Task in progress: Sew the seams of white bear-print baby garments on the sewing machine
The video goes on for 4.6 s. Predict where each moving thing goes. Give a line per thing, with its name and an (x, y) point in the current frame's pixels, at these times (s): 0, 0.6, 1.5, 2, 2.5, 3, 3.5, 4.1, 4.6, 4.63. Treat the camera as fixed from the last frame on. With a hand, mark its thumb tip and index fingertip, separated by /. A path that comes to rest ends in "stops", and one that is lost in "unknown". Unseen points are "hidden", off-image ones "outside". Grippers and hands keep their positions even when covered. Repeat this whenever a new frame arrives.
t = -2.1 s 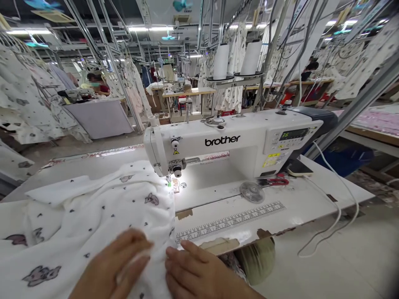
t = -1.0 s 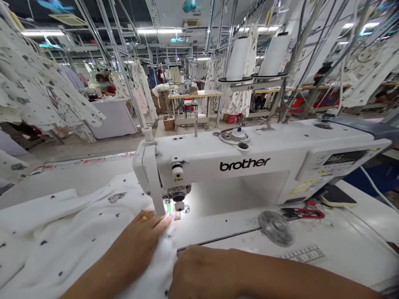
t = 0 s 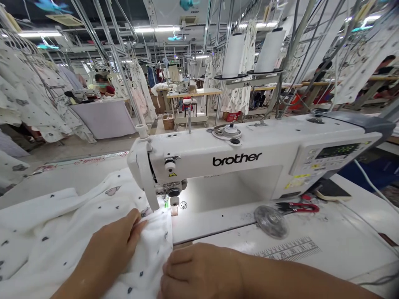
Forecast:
white bear-print garment: (78, 233) (82, 233) (83, 228) (84, 225) (78, 233) (71, 243) (74, 241) (78, 234) stops
left hand: (141, 222)/(136, 232) (149, 226)/(172, 217) (148, 220)/(166, 215) (148, 214)/(162, 214) (144, 226)/(148, 209) (146, 252)/(153, 225) (148, 229)/(148, 241) (150, 241)/(168, 234) (158, 227)/(172, 223) (158, 225)/(172, 222)
right hand: outside/(175, 291) (173, 289)/(179, 289) (171, 240)/(179, 249) (171, 236)/(177, 243) (166, 252)/(172, 254) (169, 267)/(179, 266) (171, 249)/(178, 250) (173, 253)/(182, 258) (171, 243)/(180, 249) (171, 243)/(180, 248)

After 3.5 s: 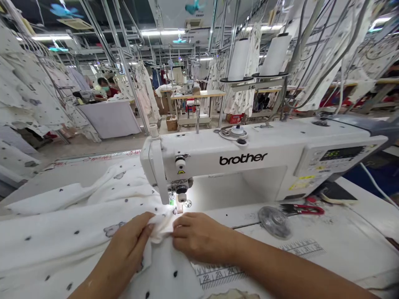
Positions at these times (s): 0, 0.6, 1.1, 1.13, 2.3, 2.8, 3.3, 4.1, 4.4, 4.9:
white bear-print garment: (87, 233) (91, 226) (89, 225) (90, 225) (97, 221) (97, 221) (93, 220) (90, 222) (91, 225) (86, 224)
left hand: (155, 224)/(155, 236) (156, 236)/(174, 230) (164, 223)/(177, 220) (164, 221)/(177, 219) (167, 226)/(177, 226) (163, 230)/(176, 231) (161, 219)/(177, 217) (151, 222)/(163, 219) (156, 239)/(174, 229) (145, 229)/(166, 219)
right hand: (176, 245)/(183, 246) (178, 249)/(187, 254) (176, 240)/(185, 245) (176, 239)/(185, 244) (179, 240)/(187, 245) (180, 228)/(174, 222) (179, 224)/(176, 214) (179, 263)/(184, 259) (178, 274)/(187, 262) (177, 269)/(184, 258)

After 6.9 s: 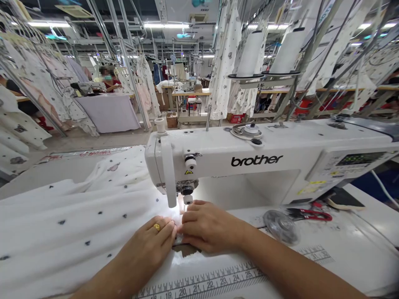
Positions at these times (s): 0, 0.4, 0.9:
white bear-print garment: (84, 224) (88, 217) (81, 213)
left hand: (169, 236)/(179, 229) (159, 232)/(177, 225) (158, 216)/(174, 204)
right hand: (183, 241)/(186, 236) (181, 239)/(186, 236) (175, 236)/(184, 214)

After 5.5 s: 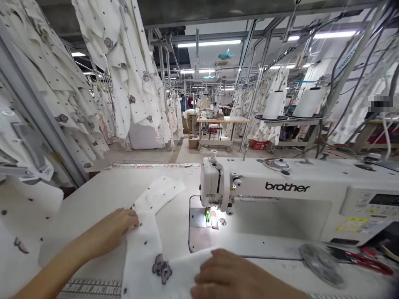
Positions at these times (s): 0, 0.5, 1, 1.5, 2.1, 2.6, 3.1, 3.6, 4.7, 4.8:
curved ruffled bear-print fabric piece: (148, 249) (149, 246) (162, 240) (171, 236) (174, 236) (174, 236) (170, 237) stops
left hand: (131, 225)/(139, 232) (177, 193)/(179, 188) (183, 252)/(208, 241) (194, 231)/(211, 224) (191, 228)/(208, 222) (202, 229)/(211, 237) (204, 236)/(208, 240) (205, 229)/(208, 234) (201, 222)/(208, 219) (200, 221)/(206, 218)
right hand: outside (218, 274)/(214, 276) (214, 267)/(208, 252) (215, 252)/(213, 236) (215, 249)/(215, 236) (217, 240)/(220, 237) (216, 246)/(217, 234) (217, 228)/(218, 236) (216, 233)/(218, 231) (216, 234)/(217, 230)

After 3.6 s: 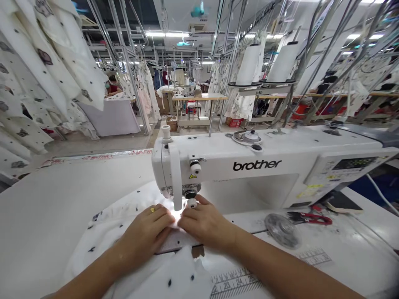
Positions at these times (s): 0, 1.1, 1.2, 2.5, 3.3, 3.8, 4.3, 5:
curved ruffled bear-print fabric piece: (118, 245) (122, 244) (122, 245) (107, 250) (102, 246) (109, 238) (113, 232) (119, 223)
left hand: (169, 223)/(173, 227) (166, 214)/(175, 209) (165, 212)/(174, 207) (151, 193)/(156, 188) (164, 242)/(180, 226) (159, 233)/(180, 218) (160, 230)/(179, 214) (159, 221)/(178, 217)
right hand: (182, 220)/(184, 227) (182, 224)/(186, 219) (182, 224)/(185, 219) (178, 234)/(178, 228) (177, 243)/(179, 232) (178, 235)/(180, 223) (179, 230)/(186, 233) (183, 222)/(186, 225)

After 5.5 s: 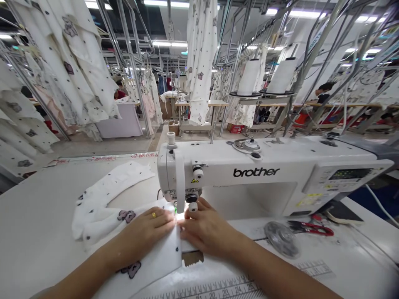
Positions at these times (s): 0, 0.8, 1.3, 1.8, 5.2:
curved ruffled bear-print fabric piece: (123, 221) (123, 219) (116, 235) (116, 261) hidden
left hand: (160, 225)/(179, 224) (157, 216)/(176, 212) (102, 209)/(100, 210) unknown
right hand: (181, 233)/(183, 230) (182, 227)/(185, 225) (177, 240)/(174, 232) (169, 287)/(163, 262) outside/(55, 271)

